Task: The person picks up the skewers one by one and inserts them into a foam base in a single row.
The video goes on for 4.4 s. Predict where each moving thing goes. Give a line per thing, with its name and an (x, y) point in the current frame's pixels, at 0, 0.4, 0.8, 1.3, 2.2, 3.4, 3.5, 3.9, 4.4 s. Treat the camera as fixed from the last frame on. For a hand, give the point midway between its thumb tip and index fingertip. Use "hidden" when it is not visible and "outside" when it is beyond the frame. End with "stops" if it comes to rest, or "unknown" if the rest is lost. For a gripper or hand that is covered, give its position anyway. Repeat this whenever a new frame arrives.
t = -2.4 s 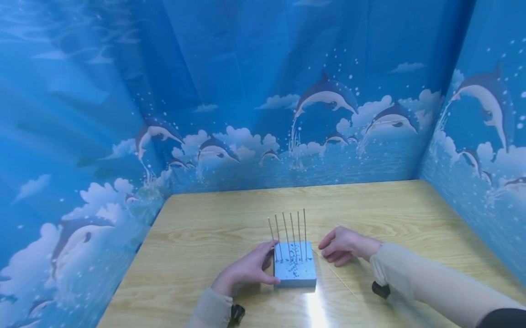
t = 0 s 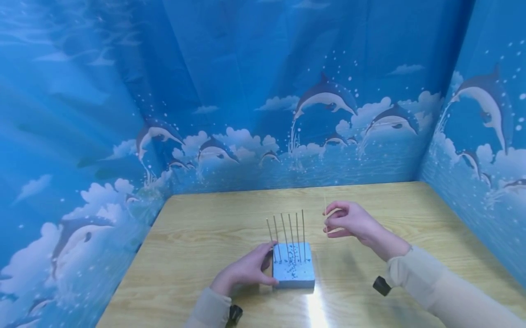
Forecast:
thin wooden skewer: (326, 225) (320, 226) (314, 229) (310, 232) stops
right hand: (324, 220) (320, 218) (314, 221) (309, 228) (309, 232) stops

